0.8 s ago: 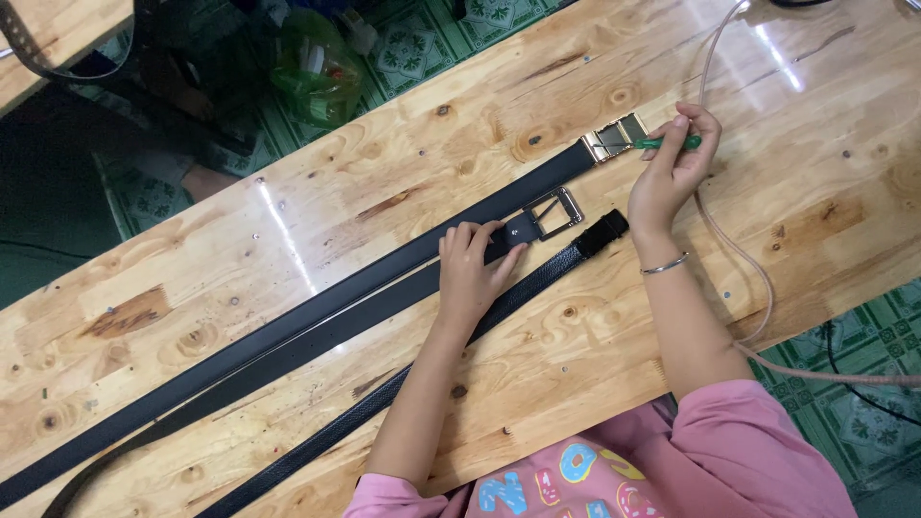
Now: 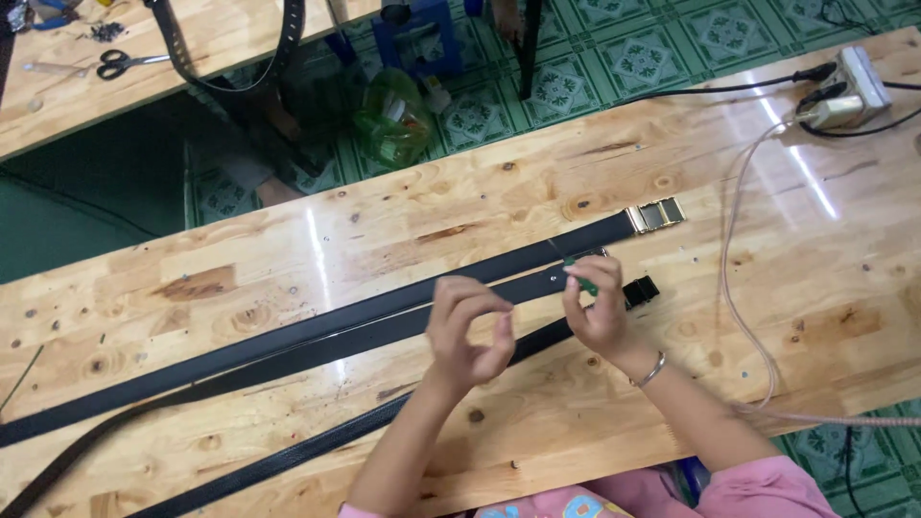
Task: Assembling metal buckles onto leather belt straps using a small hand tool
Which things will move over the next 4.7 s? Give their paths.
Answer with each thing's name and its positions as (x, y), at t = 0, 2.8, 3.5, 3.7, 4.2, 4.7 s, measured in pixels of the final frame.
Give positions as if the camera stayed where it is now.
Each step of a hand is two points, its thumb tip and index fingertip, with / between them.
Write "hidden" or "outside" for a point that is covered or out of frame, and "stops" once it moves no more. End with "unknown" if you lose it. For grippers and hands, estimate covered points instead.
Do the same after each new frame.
right hand: (571, 280)/(571, 271) (558, 279)/(551, 270) (590, 269)/(592, 250) (576, 269)/(575, 248) (568, 263)/(567, 237) (578, 267)/(579, 249)

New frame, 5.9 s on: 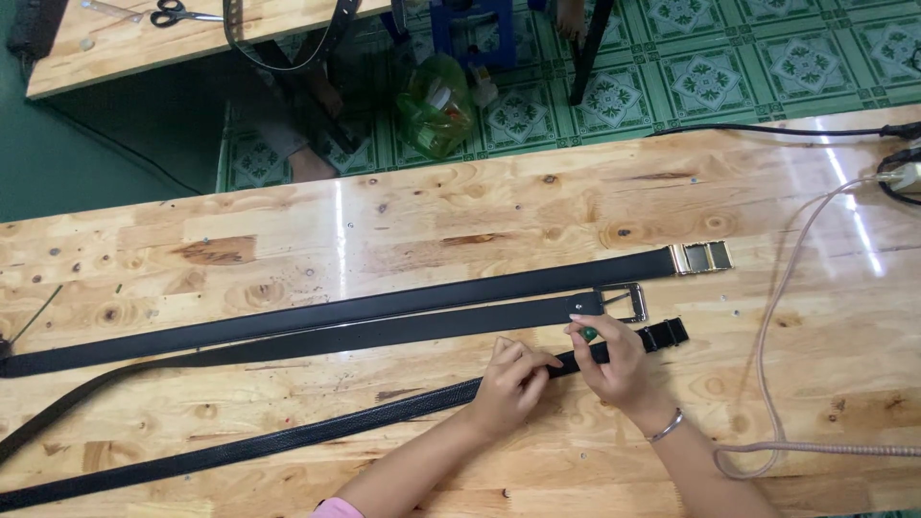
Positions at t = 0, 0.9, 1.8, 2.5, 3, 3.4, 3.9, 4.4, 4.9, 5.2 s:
green-handled screwdriver: (586, 332) (609, 319) (682, 289) (624, 308) (619, 307) (618, 312) (611, 329) (565, 389) (549, 406) (586, 398)
textured black belt with black buckle: (355, 420) (355, 420) (365, 404) (376, 401) (373, 398) (356, 406) stops
left hand: (546, 363)/(559, 364) (583, 385)/(572, 345) (524, 380)/(517, 342) (577, 354)/(570, 321) (575, 352)/(566, 321) (571, 350)/(560, 319) (573, 353)/(565, 322) (569, 363)/(569, 329) (565, 358)/(570, 328) (576, 353)/(577, 314)
right hand: (576, 339)/(578, 321) (603, 327)/(606, 306) (706, 275)/(691, 273) (644, 289)/(645, 281) (639, 291)/(642, 280) (638, 299)/(657, 286) (604, 322)/(634, 311) (545, 395)/(539, 379) (528, 401)/(521, 379) (571, 421)/(559, 401)

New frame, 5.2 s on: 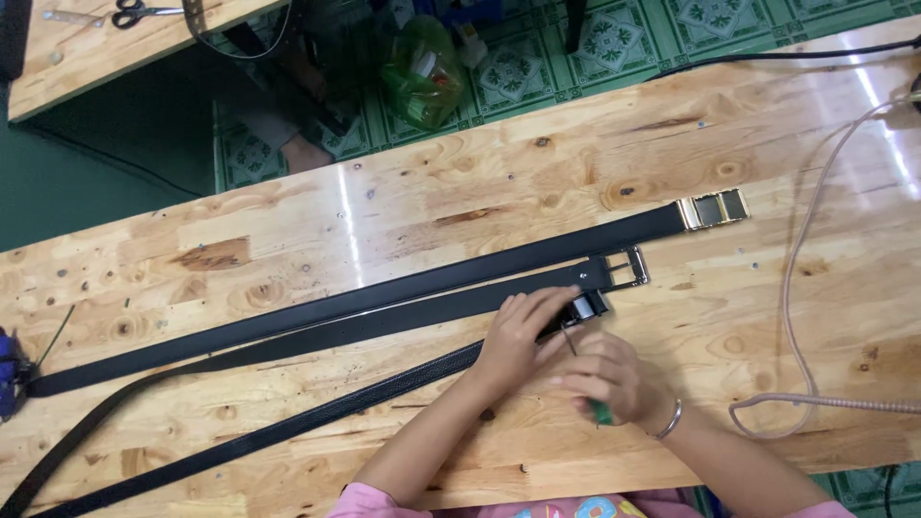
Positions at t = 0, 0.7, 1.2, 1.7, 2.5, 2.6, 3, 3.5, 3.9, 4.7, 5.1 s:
green-handled screwdriver: (589, 377) (610, 369) (612, 368) (626, 338) (762, 241) (767, 225) (771, 226) (759, 221) (758, 220) (754, 221) (764, 225)
textured black belt with black buckle: (354, 400) (356, 400) (359, 401) (354, 402) (373, 394) stops
left hand: (577, 329)/(575, 289) (579, 326)/(578, 308) (580, 328)/(581, 310) (580, 339)/(582, 316) (581, 333)/(590, 316) (581, 336)/(591, 317) (627, 289)/(640, 267) (690, 242)/(673, 198) stops
right hand: (574, 402)/(561, 382) (610, 391)/(592, 372) (609, 381)/(589, 361) (633, 341)/(611, 327) (785, 240)/(772, 227) (796, 222)/(789, 207) (800, 213)/(831, 205) (785, 211)/(816, 202) (784, 211)/(819, 203) (784, 210)/(814, 204) (790, 216)/(825, 209)

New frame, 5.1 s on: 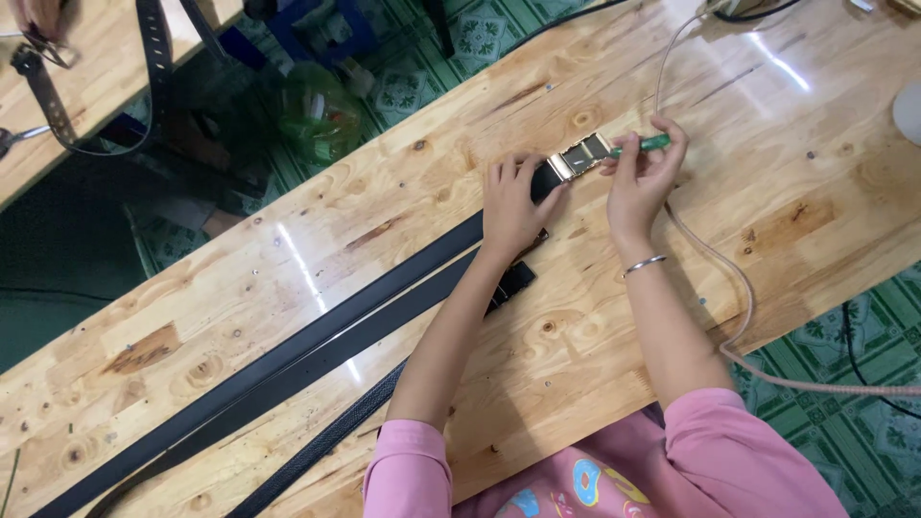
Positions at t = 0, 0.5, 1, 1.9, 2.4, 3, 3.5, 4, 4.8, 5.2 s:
green-handled screwdriver: (619, 151) (574, 189) (581, 173) (590, 170) (582, 157) (580, 177) (579, 176) (576, 178) (578, 179) (568, 166)
left hand: (566, 185)/(543, 156) (536, 167)/(515, 138) (539, 162)/(520, 132) (541, 161)/(520, 130) (539, 159)/(514, 131) (533, 171)/(503, 141) (543, 172)/(519, 140) (554, 180)/(534, 148) (553, 179)/(538, 143) (544, 165)/(517, 133)
right hand: (635, 136)/(658, 121) (579, 190)/(598, 176) (585, 175)/(601, 170) (599, 164)/(612, 167) (610, 155)/(597, 149) (590, 163)/(589, 168) (600, 155)/(595, 142) (595, 156)/(588, 142) (584, 154)/(580, 137) (587, 155)/(592, 125)

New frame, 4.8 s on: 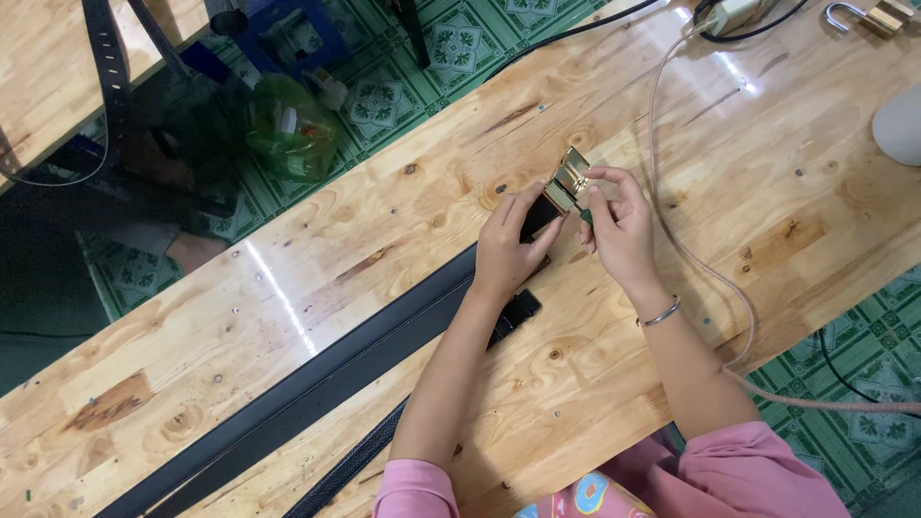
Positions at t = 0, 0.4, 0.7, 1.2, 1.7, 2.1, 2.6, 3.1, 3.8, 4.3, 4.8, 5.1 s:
left hand: (560, 215)/(544, 180) (550, 201)/(521, 169) (555, 205)/(526, 173) (558, 206)/(530, 176) (554, 208)/(529, 176) (558, 219)/(555, 200) (562, 221)/(553, 195) (567, 227)/(550, 202) (561, 233)/(539, 209) (562, 235)/(539, 210) (562, 237)/(537, 213) (565, 232)/(543, 202)
right hand: (590, 188)/(584, 170) (593, 189)/(596, 159) (596, 186)/(595, 161) (599, 188)/(593, 169) (599, 185)/(598, 171) (598, 177)/(588, 167) (595, 181)/(585, 171) (598, 186)/(591, 171) (598, 190)/(607, 153) (599, 190)/(599, 159) stops

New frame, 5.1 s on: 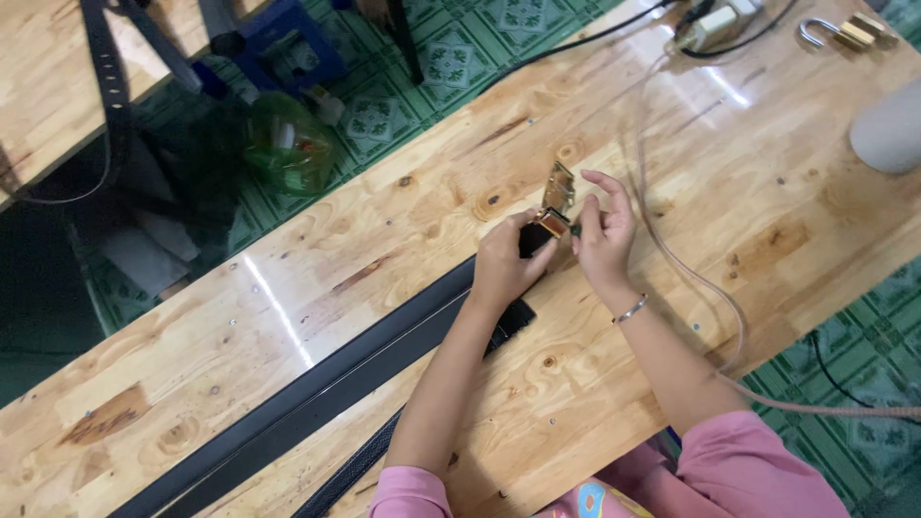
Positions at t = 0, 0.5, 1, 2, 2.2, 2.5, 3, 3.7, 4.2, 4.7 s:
green-handled screwdriver: (574, 229) (572, 229) (571, 228) (570, 234) (568, 234) (568, 237) (566, 238) (618, 201) (587, 207) (623, 186)
black belt with gold buckle: (334, 366) (293, 389) (296, 386) (290, 399) (295, 400) (307, 389) (319, 388) (328, 382) (321, 380) (328, 375)
left hand: (557, 240)/(534, 212) (543, 220)/(539, 211) (542, 221)/(540, 226) (541, 227)/(541, 253) (543, 225)/(543, 248) (543, 228)/(544, 245) (541, 230)/(544, 241) (524, 208)/(521, 204) (543, 215)/(536, 205) (572, 232)/(550, 190)
right hand: (589, 199)/(587, 172) (585, 198)/(584, 173) (584, 201)/(580, 179) (583, 203)/(579, 184) (581, 204)/(576, 185) (581, 205)/(577, 187) (577, 208)/(573, 188) (628, 181)/(623, 168) (586, 191)/(580, 206) (586, 188)/(595, 188)

